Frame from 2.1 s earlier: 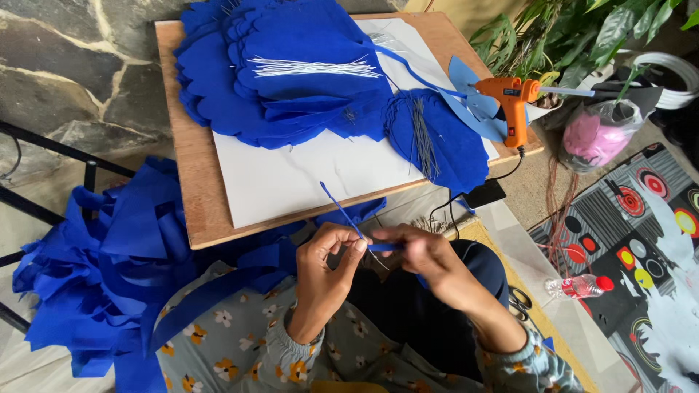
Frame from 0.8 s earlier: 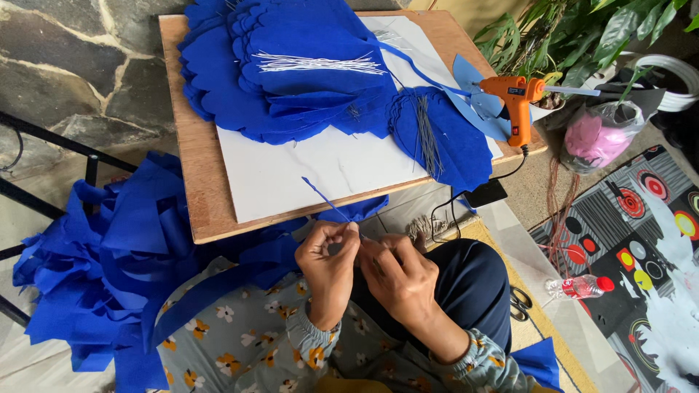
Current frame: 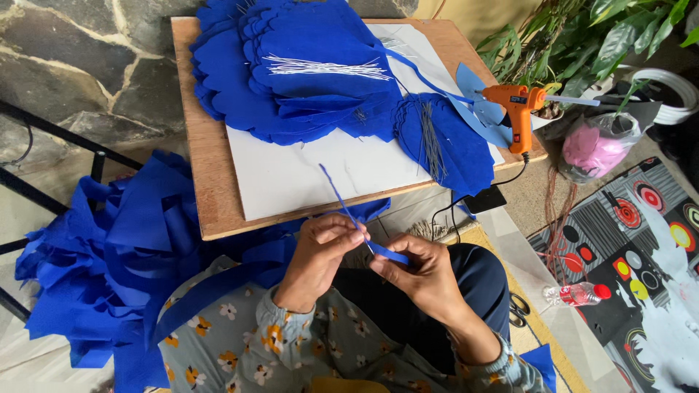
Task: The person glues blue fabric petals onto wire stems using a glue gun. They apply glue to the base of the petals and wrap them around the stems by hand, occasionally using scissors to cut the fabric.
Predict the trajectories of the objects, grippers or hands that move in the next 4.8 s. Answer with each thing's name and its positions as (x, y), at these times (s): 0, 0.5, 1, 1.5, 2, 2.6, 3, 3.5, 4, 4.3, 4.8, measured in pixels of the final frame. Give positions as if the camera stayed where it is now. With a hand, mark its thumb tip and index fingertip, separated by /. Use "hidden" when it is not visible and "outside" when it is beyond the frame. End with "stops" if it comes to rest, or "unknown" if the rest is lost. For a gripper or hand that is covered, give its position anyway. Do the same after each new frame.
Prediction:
wire stem wrapped with blue fabric strip: (349, 214) (348, 211) (346, 211) (348, 209) (344, 215) (355, 217) (349, 213) (351, 217) (357, 221) (363, 218) (367, 213)
left hand: (365, 237)/(362, 226) (359, 228)/(353, 227) (360, 223)/(352, 225) (365, 222)/(359, 221) (360, 228)/(359, 232) (367, 229)/(361, 235) (370, 227)/(367, 229) (369, 237)/(360, 236) (369, 231)/(360, 237) (376, 235)/(372, 236) (378, 239)/(372, 240)
right hand: (372, 266)/(382, 264) (375, 256)/(374, 244) (364, 253)/(368, 246) (371, 247)/(375, 248) (385, 255)/(380, 240) (381, 256)/(376, 251) (380, 251)/(380, 250) (384, 257)/(380, 251) (375, 262)/(377, 252) (383, 251)/(386, 254) (390, 255)/(380, 250)

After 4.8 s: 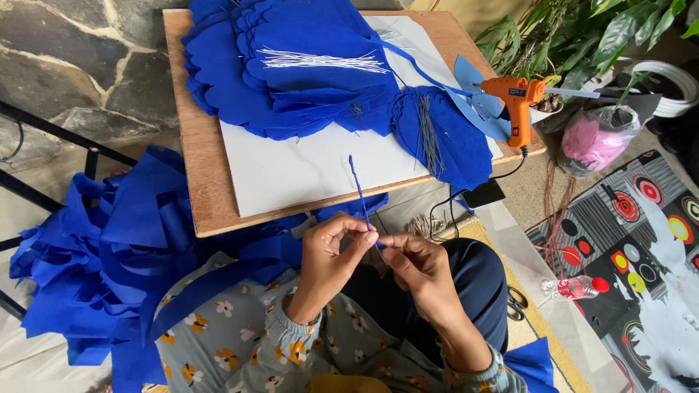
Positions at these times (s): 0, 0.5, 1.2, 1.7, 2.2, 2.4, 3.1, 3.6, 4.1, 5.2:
wire stem wrapped with blue fabric strip: (364, 207) (365, 212) (362, 211) (370, 214) (360, 232) (361, 234) (349, 258) (353, 247) (344, 206) (355, 168)
left hand: (375, 234)/(369, 235) (374, 229)/(368, 236) (385, 239)/(378, 244) (382, 231)/(378, 233) (361, 229)/(362, 221) (361, 228)/(360, 221) (320, 214)/(328, 220) (320, 214)/(332, 206) (358, 218)/(356, 220) (365, 191)/(367, 191)
right hand: (387, 251)/(377, 245) (382, 251)/(381, 253) (382, 247)/(385, 255) (387, 246)/(387, 252) (380, 265)/(386, 273) (379, 269)/(387, 278) (370, 290)/(382, 298) (376, 278)/(378, 283) (365, 246)/(368, 249) (373, 200)/(375, 205)

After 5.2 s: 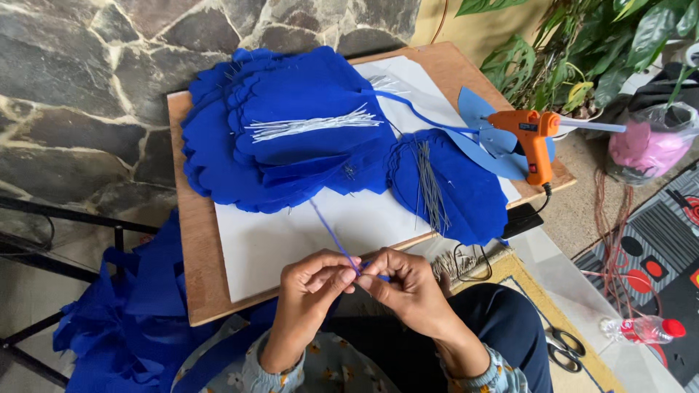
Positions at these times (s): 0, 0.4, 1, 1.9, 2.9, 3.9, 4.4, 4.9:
wire stem wrapped with blue fabric strip: (340, 246) (332, 254) (336, 255) (341, 257) (324, 254) (295, 258) (301, 265) (306, 268)
orange hot glue gun: (530, 133) (530, 133) (530, 133) (530, 133) (531, 128) (502, 319) (455, 332) (455, 334)
left hand: (352, 272)/(356, 269) (352, 272)/(350, 282) (347, 270)/(345, 277) (347, 284)/(350, 292) (347, 286)/(349, 291) (320, 285)/(323, 289) (327, 296)/(330, 301) (332, 298)/(335, 305)
right hand: (361, 280)/(365, 285) (366, 281)/(357, 287) (359, 292)/(358, 289) (365, 292)/(359, 299) (519, 152)/(557, 136) (469, 345)/(468, 318) (424, 350)/(436, 337) (424, 348)/(439, 341)

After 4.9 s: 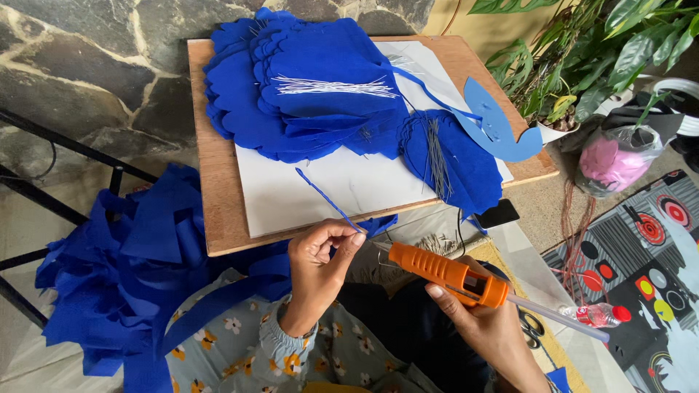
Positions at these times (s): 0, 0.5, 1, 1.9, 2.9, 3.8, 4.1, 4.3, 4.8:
orange hot glue gun: (458, 278) (459, 279) (460, 281) (458, 280) (459, 285) (459, 285) (471, 285) (485, 268) (561, 131)
right hand: (431, 287)/(442, 285) (433, 289)/(441, 284) (435, 291)/(443, 289) (433, 289)/(442, 289) (434, 293)/(448, 292) (433, 294)/(447, 291) (441, 290)/(445, 285) (465, 279)/(454, 277) (540, 137)/(545, 145)

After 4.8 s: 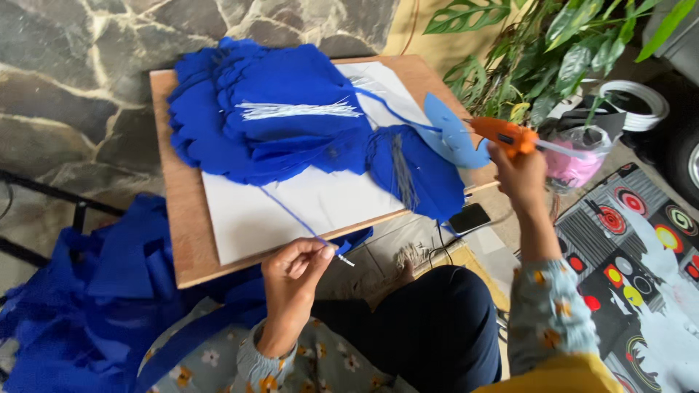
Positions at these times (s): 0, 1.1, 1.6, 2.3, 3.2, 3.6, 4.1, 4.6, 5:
wire stem wrapped with blue fabric strip: (306, 226) (320, 232) (323, 232) (306, 234) (309, 237) (321, 236) (336, 239) (336, 242) (331, 241)
orange hot glue gun: (508, 138) (471, 132) stops
left hand: (329, 249)/(330, 253) (343, 260)/(342, 265) (341, 260)/(339, 266) (331, 255)/(332, 263) (339, 259)/(340, 261) (346, 260)/(346, 265) (354, 264)/(353, 270) (349, 261)/(347, 268) (348, 260)/(347, 268)
right hand: (491, 144)/(497, 151) (381, 242)/(347, 249) (357, 265)/(358, 269) (344, 288)/(339, 283) (374, 266)/(364, 264) (384, 287)/(369, 275) (369, 264)/(369, 272) (366, 277)/(364, 274) (364, 284)/(362, 285)

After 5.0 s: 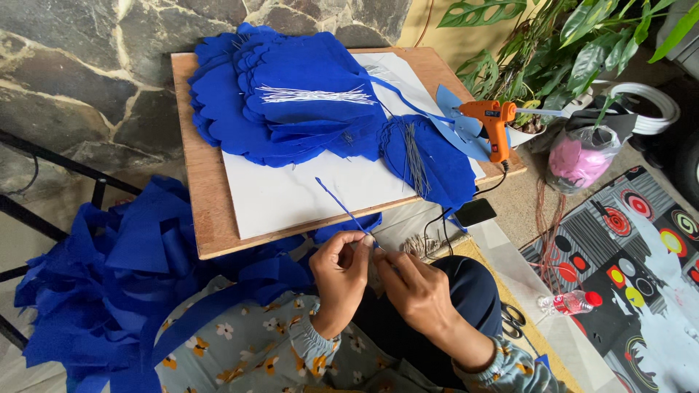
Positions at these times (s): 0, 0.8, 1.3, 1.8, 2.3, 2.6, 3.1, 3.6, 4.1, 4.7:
wire stem wrapped with blue fabric strip: (353, 218) (349, 222) (350, 222) (360, 223) (360, 221) (364, 225) (346, 218) (350, 219) (368, 227) (376, 232)
left hand: (368, 237)/(367, 245) (373, 244)/(373, 248) (378, 242)/(378, 247) (379, 249)/(380, 252) (374, 243)/(374, 251) (375, 239)/(373, 243) (365, 235)/(366, 240) (378, 244)/(378, 250) (391, 260)/(389, 260) (390, 266)/(389, 271)
right hand: (384, 260)/(382, 261) (391, 258)/(392, 262) (408, 263)/(399, 260) (434, 229)/(379, 241) (394, 259)/(393, 255) (389, 258)/(389, 253) (372, 260)/(377, 263) (411, 245)/(383, 246) (398, 270)/(377, 281) (388, 277)/(376, 285)

